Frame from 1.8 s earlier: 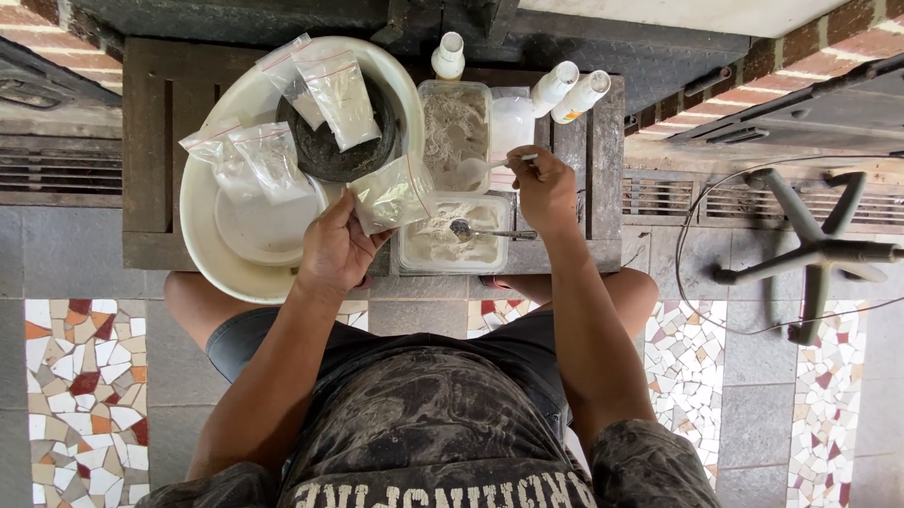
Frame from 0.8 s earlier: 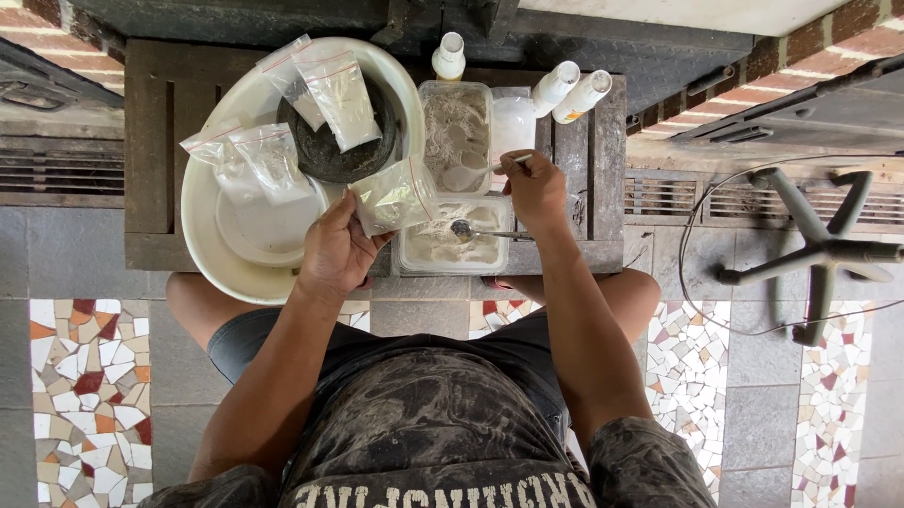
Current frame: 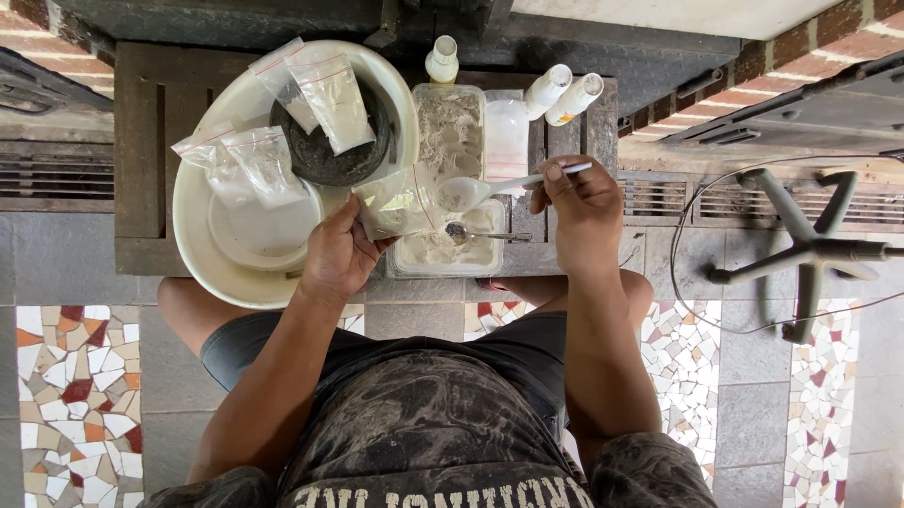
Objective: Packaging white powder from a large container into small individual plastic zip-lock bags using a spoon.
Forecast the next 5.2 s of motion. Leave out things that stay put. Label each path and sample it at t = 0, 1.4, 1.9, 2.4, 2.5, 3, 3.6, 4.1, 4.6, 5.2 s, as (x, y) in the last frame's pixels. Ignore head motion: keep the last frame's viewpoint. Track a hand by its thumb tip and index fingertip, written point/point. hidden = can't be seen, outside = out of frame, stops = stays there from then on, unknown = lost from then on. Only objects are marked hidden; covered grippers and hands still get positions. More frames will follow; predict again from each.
small clear zip-lock bag of powder: (397, 203) (403, 205) (423, 187) (381, 185) (380, 186) (387, 191) stops
white plastic spoon: (506, 185) (477, 192) (490, 185) (491, 157) (489, 159) (494, 159) (496, 161) (511, 160) stops
left hand: (351, 196)/(370, 192) (356, 194)/(375, 192) (377, 177)/(391, 177) (334, 181)/(363, 183) (333, 182)/(362, 183) (338, 188)/(368, 186) stops
right hand: (554, 165)/(541, 170) (498, 190)/(488, 189) (512, 186)/(508, 182) (511, 158)/(507, 154) (505, 158)/(499, 152) (515, 154)/(509, 155) (512, 156)/(502, 159) (543, 149)/(531, 152) stops

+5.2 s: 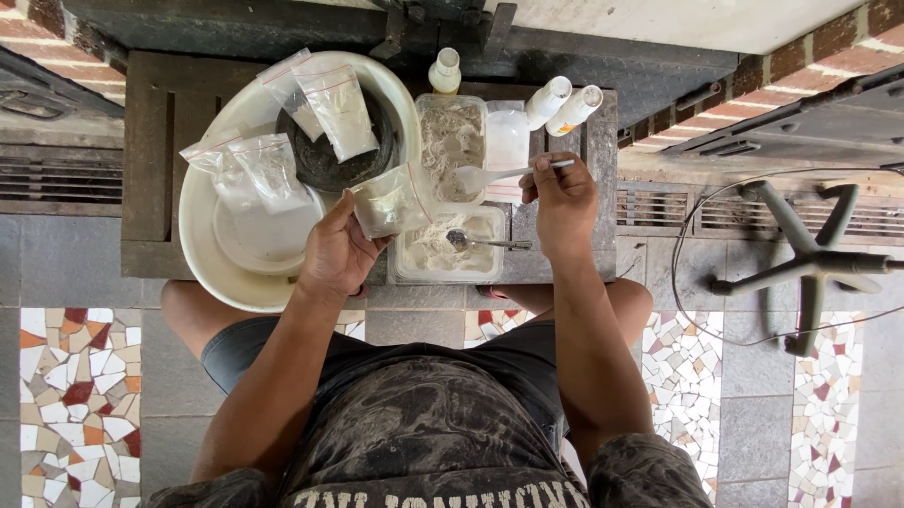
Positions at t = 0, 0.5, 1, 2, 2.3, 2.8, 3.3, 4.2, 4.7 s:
small clear zip-lock bag of powder: (391, 202) (391, 207) (394, 206) (400, 207) (401, 204) (398, 198) (395, 195) (428, 209) (422, 195)
white plastic spoon: (508, 172) (512, 175) (502, 184) (462, 206) (483, 190) (487, 173) hidden hidden (492, 176)
left hand: (344, 193)/(374, 192) (347, 194)/(374, 195) (348, 199)/(375, 202) (354, 191)/(385, 190) (355, 188)/(388, 186) (344, 183)/(382, 184) (346, 179)/(384, 178) (427, 245)/(424, 220) (425, 235)/(425, 241)
right hand: (544, 159)/(533, 166) (550, 162)/(537, 169) (542, 170)/(528, 177) (469, 205)/(467, 202) (510, 187)/(502, 187) (508, 172)/(497, 170) (430, 208)/(440, 190) (452, 201)/(446, 198) (435, 236)/(442, 218)

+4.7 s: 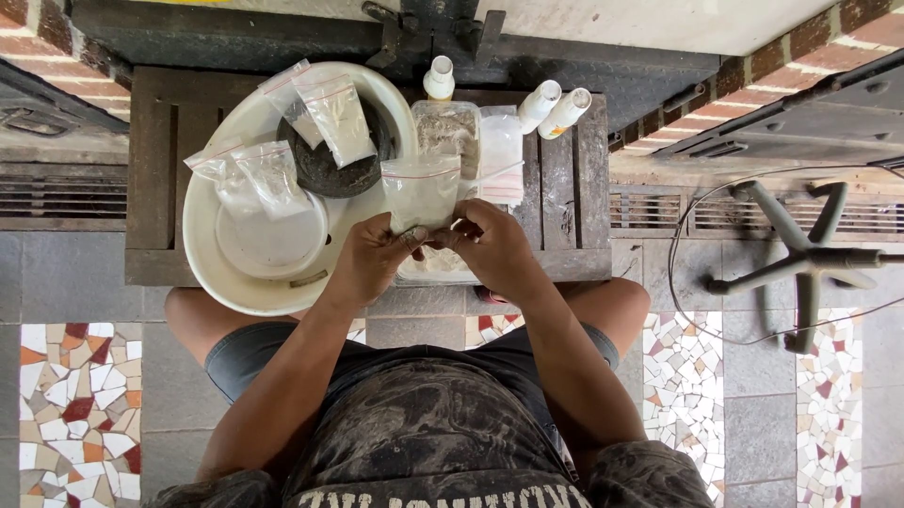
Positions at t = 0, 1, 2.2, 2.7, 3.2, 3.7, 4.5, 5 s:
small clear zip-lock bag of powder: (421, 193) (439, 228) (407, 238) (388, 233) (389, 226) (391, 222) (403, 220) (401, 214)
white plastic spoon: (490, 174) (490, 174) (490, 174) (485, 177) (484, 170) (516, 183) (472, 207) (493, 200)
left hand: (425, 232)/(425, 239) (421, 251)/(424, 241) (366, 228)/(382, 230) (345, 222)/(366, 221) (347, 209)/(370, 208) (349, 216)/(369, 213) (361, 211)/(378, 211) (358, 203)/(382, 198)
right hand: (435, 232)/(441, 215) (459, 220)/(469, 220) (487, 222)/(481, 225) (508, 162)/(506, 164) (508, 159)/(499, 165) (570, 167)/(548, 179) (502, 195)/(490, 205) (537, 195)/(523, 198)

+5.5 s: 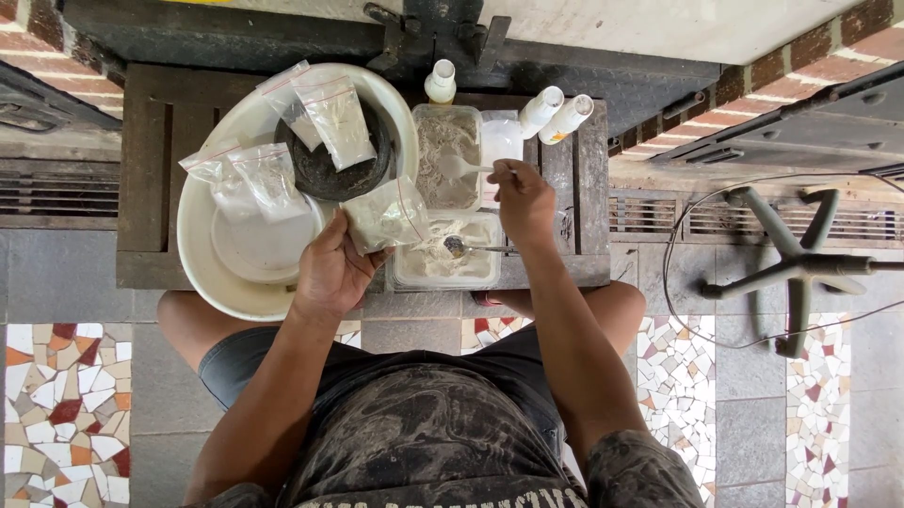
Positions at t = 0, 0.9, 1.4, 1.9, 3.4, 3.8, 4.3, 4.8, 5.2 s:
small clear zip-lock bag of powder: (384, 216) (390, 216) (398, 216) (398, 219) (394, 218) (399, 219) (402, 220) (390, 219) (389, 220)
white plastic spoon: (479, 168) (511, 179) (506, 207) (460, 219) (519, 198) (502, 206) (475, 220) (490, 184) (489, 186)
left hand: (337, 209)/(364, 202) (343, 208)/(369, 203) (352, 206)/(377, 202) (354, 207)/(381, 201) (349, 211)/(372, 205) (355, 210)/(379, 204) (355, 209)/(379, 205) (344, 213)/(366, 211) (341, 215)/(365, 210)
right hand: (503, 166)/(495, 167) (568, 174)/(544, 178) (564, 197)/(542, 207) (480, 229)/(475, 229) (577, 191)/(552, 200) (559, 198)/(538, 203) (508, 222)/(491, 228) (512, 174)/(507, 180) (507, 173)/(500, 178)

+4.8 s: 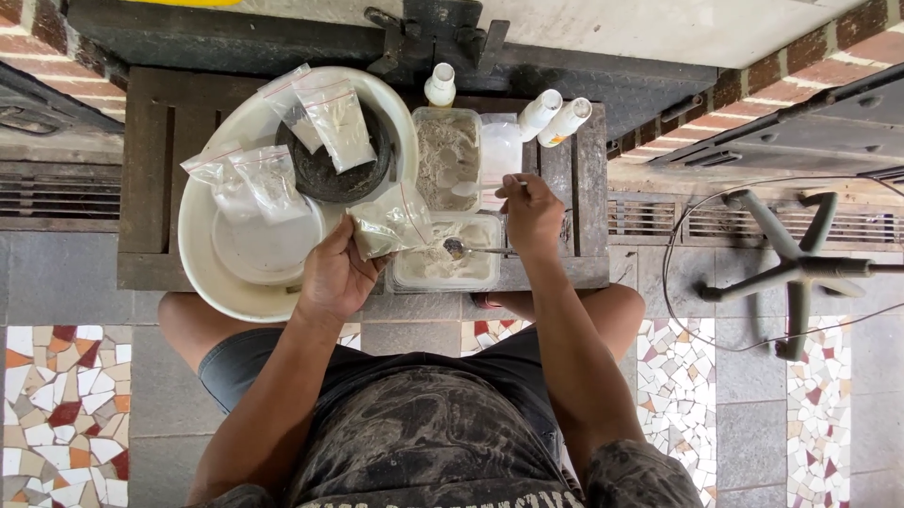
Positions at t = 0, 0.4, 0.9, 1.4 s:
white plastic spoon: (489, 186) (488, 188) (514, 198) (492, 213)
right hand: (511, 176)/(506, 182) (506, 176)/(499, 181) (567, 195)/(547, 199) (542, 206)/(528, 212)

